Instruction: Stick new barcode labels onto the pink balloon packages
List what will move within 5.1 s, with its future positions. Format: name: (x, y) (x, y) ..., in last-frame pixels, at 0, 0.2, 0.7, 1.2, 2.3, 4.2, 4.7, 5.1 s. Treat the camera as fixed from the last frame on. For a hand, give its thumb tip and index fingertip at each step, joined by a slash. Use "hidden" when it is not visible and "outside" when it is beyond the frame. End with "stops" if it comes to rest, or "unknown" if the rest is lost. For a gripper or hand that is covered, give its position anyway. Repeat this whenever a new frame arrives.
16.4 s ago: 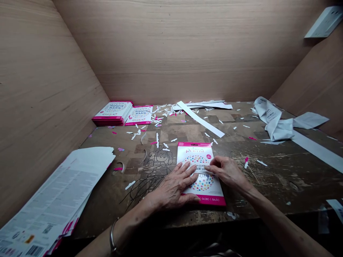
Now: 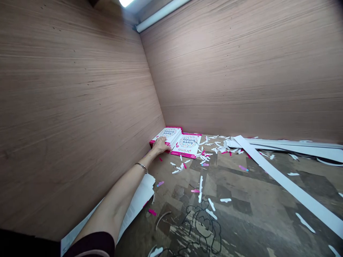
stack of pink balloon packages: (167, 136) (167, 135) (166, 129) (208, 162) outside (280, 255) outside (235, 240)
long white paper strip: (284, 181) (284, 181) (284, 181) (284, 181) (284, 181) (284, 181) (284, 181) (271, 170)
left hand: (169, 144)/(167, 140) (169, 143)/(166, 140) (167, 137)/(165, 135) (180, 175)/(187, 173) outside/(243, 255) unknown

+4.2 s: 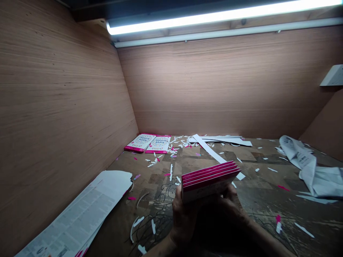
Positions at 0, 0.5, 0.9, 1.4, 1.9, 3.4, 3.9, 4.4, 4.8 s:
stack of pink balloon packages: (209, 186) (198, 190) (191, 190) (188, 188) (188, 188) (209, 220) (207, 217) (197, 215) (201, 213)
long white paper strip: (215, 156) (215, 156) (210, 152) (210, 152) (201, 175) (206, 200) (204, 199) (196, 200) (201, 205)
right hand: (213, 195)/(214, 184) (205, 190)/(206, 179) (201, 145)/(204, 145) (203, 144)/(206, 145) (203, 171)/(206, 173) unknown

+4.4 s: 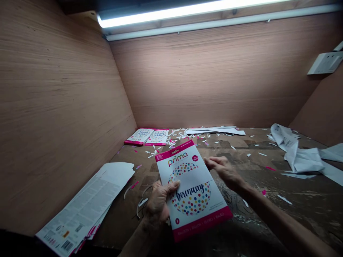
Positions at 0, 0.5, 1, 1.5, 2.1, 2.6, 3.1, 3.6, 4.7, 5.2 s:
stack of pink balloon packages: (191, 190) (195, 188) (217, 181) (215, 201) stops
long white paper strip: (191, 178) (195, 181) (215, 173) (212, 190) (210, 192) stops
left hand: (182, 182)/(181, 175) (186, 178)/(184, 171) (185, 181)/(200, 181) (195, 193)/(197, 191) (202, 201)/(197, 189) (211, 219)/(200, 193) (212, 225)/(201, 194) (213, 223)/(201, 194) (214, 231)/(204, 196) (213, 230)/(204, 196)
right hand: (203, 161)/(200, 172) (205, 179)/(202, 177) (226, 173)/(223, 172) (221, 194)/(234, 205) (224, 207)/(214, 197) (223, 212)/(213, 200) (222, 213)/(214, 200) (221, 219)/(214, 200) (220, 219)/(213, 198) (219, 219)/(212, 197)

